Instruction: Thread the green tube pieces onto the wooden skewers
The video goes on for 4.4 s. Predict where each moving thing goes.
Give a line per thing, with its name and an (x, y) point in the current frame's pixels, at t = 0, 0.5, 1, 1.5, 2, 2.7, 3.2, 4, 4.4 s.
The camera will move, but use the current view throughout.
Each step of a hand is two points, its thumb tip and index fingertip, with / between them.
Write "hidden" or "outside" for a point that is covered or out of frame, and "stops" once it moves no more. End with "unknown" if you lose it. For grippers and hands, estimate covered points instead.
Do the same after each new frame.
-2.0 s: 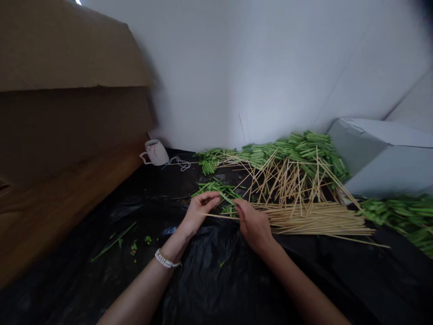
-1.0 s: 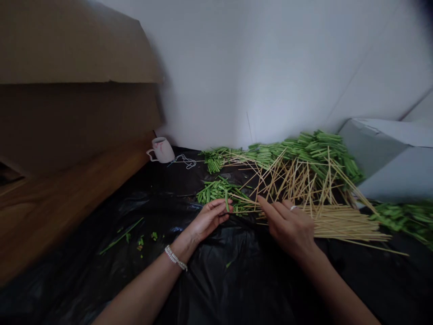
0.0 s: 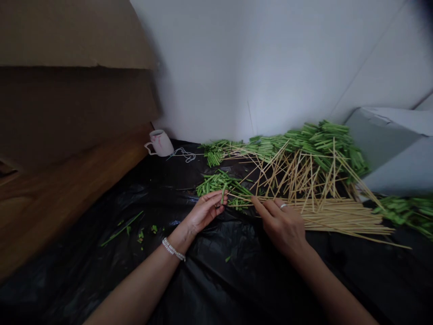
wooden skewer: (284, 212) (285, 212) (292, 216) (288, 224) (294, 228) (295, 234) (297, 237) (291, 230) (290, 230)
green tube piece: (223, 197) (223, 197) (223, 196) (223, 199) (224, 200) (227, 199) (228, 200) (241, 211) (239, 222)
left hand: (223, 196)/(227, 192) (224, 196)/(227, 192) (223, 194)/(227, 193) (224, 196)/(227, 195) (227, 198)/(229, 197) (229, 199)/(232, 198) (230, 200)/(231, 201) (243, 211)/(244, 209) (215, 191)/(214, 194)
right hand: (266, 210)/(253, 197) (266, 210)/(253, 197) (266, 211)/(252, 199) (264, 213)/(251, 204) (263, 214)/(252, 206) (262, 217)/(251, 207) (260, 218)/(251, 207) (262, 213)/(252, 204) (261, 214)/(252, 205)

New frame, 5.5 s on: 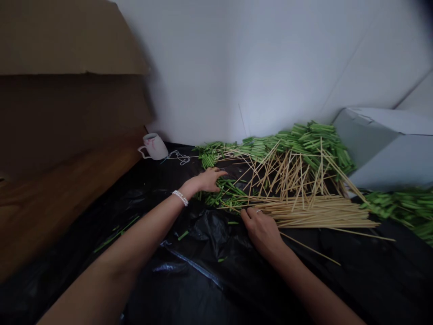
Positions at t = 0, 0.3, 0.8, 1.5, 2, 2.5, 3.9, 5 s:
wooden skewer: (277, 231) (277, 231) (276, 229) (276, 230) (276, 230) (276, 230) (276, 222) (278, 225)
green tube piece: hidden hidden hidden hidden hidden (208, 186) (235, 208) (214, 192)
left hand: (217, 189)/(228, 174) (218, 185)/(224, 181) (226, 188)/(230, 186) (233, 191)/(241, 190) (232, 186)/(238, 187) (211, 189)/(212, 186) (237, 216)/(236, 215) (214, 197)/(212, 195)
right hand: (248, 219)/(243, 216) (248, 219)/(243, 215) (248, 219)/(243, 215) (249, 219)/(243, 216) (248, 219)/(242, 215) (248, 219)/(243, 216) (251, 213)/(241, 203) (255, 215)/(240, 203)

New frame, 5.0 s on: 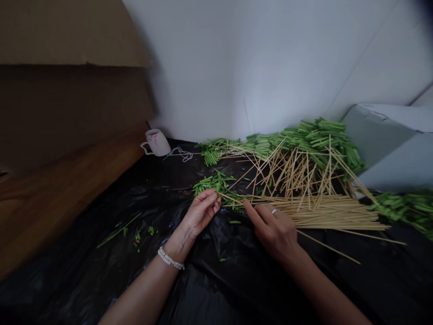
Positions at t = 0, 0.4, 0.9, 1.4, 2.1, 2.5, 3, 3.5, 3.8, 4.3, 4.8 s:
wooden skewer: (284, 225) (289, 224) (289, 234) (275, 218) (273, 219) (275, 222) (275, 222) (276, 223) (274, 222) (278, 222) (279, 224)
green tube piece: (218, 190) (218, 197) (224, 204) (208, 189) (209, 190) (209, 190) (209, 190) (211, 192) (211, 193) (214, 195) (216, 198)
left hand: (217, 195)/(215, 193) (217, 197)/(215, 194) (226, 204)/(223, 202) (211, 187)/(211, 189) (209, 187)/(210, 185) (209, 188)/(211, 184) (209, 188)/(212, 185) (212, 190)/(213, 189) (212, 190)/(213, 188) (215, 192)/(214, 192) (217, 194)/(216, 195)

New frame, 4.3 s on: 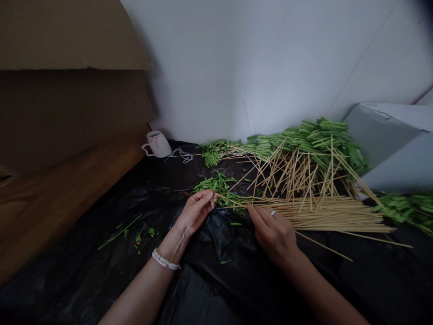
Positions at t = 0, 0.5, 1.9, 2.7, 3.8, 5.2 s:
green tube piece: (214, 197) (216, 199) (229, 195) (225, 196) (226, 198) (228, 199)
green tube piece: hidden hidden (208, 193) (208, 187) (212, 190) (219, 192)

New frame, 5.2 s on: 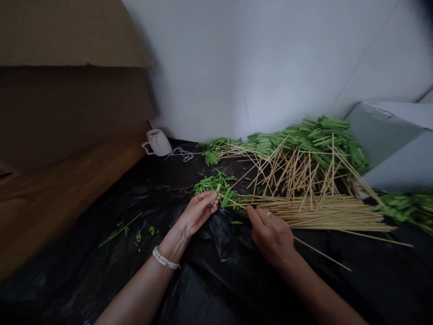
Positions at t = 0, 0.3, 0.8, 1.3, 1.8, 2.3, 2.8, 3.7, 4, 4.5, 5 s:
green tube piece: (228, 198) (227, 199) (229, 200) (233, 190) (230, 192) (226, 195) stops
green tube piece: (219, 190) (219, 191) (223, 195) (229, 188) (227, 190) (223, 193) stops
green tube piece: hidden hidden hidden hidden (206, 183) (210, 188) (212, 187) (212, 187) (212, 187) (214, 189) (218, 193)
left hand: (219, 194)/(217, 195) (219, 195)/(218, 195) (227, 202)/(224, 202) (209, 191)/(216, 186) (207, 187)/(207, 183) (212, 190)/(212, 185) (213, 192)/(212, 187) (212, 191)/(211, 187) (213, 191)/(211, 187) (213, 192)/(212, 188) (217, 195)/(216, 195)
right hand: (258, 217)/(246, 208) (257, 217)/(246, 210) (255, 218)/(244, 209) (262, 210)/(253, 201) (259, 212)/(250, 203) (257, 213)/(247, 205) (257, 214)/(246, 205) stops

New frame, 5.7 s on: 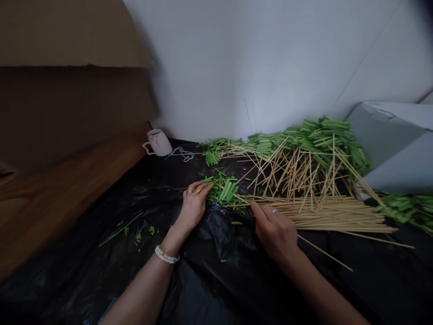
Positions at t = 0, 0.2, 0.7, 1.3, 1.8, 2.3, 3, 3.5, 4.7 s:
green tube piece: hidden (206, 182) (204, 186) (211, 191) (211, 188) (211, 189) (213, 188) (215, 190) (219, 190)
left hand: (207, 193)/(216, 184) (206, 193)/(212, 188) stops

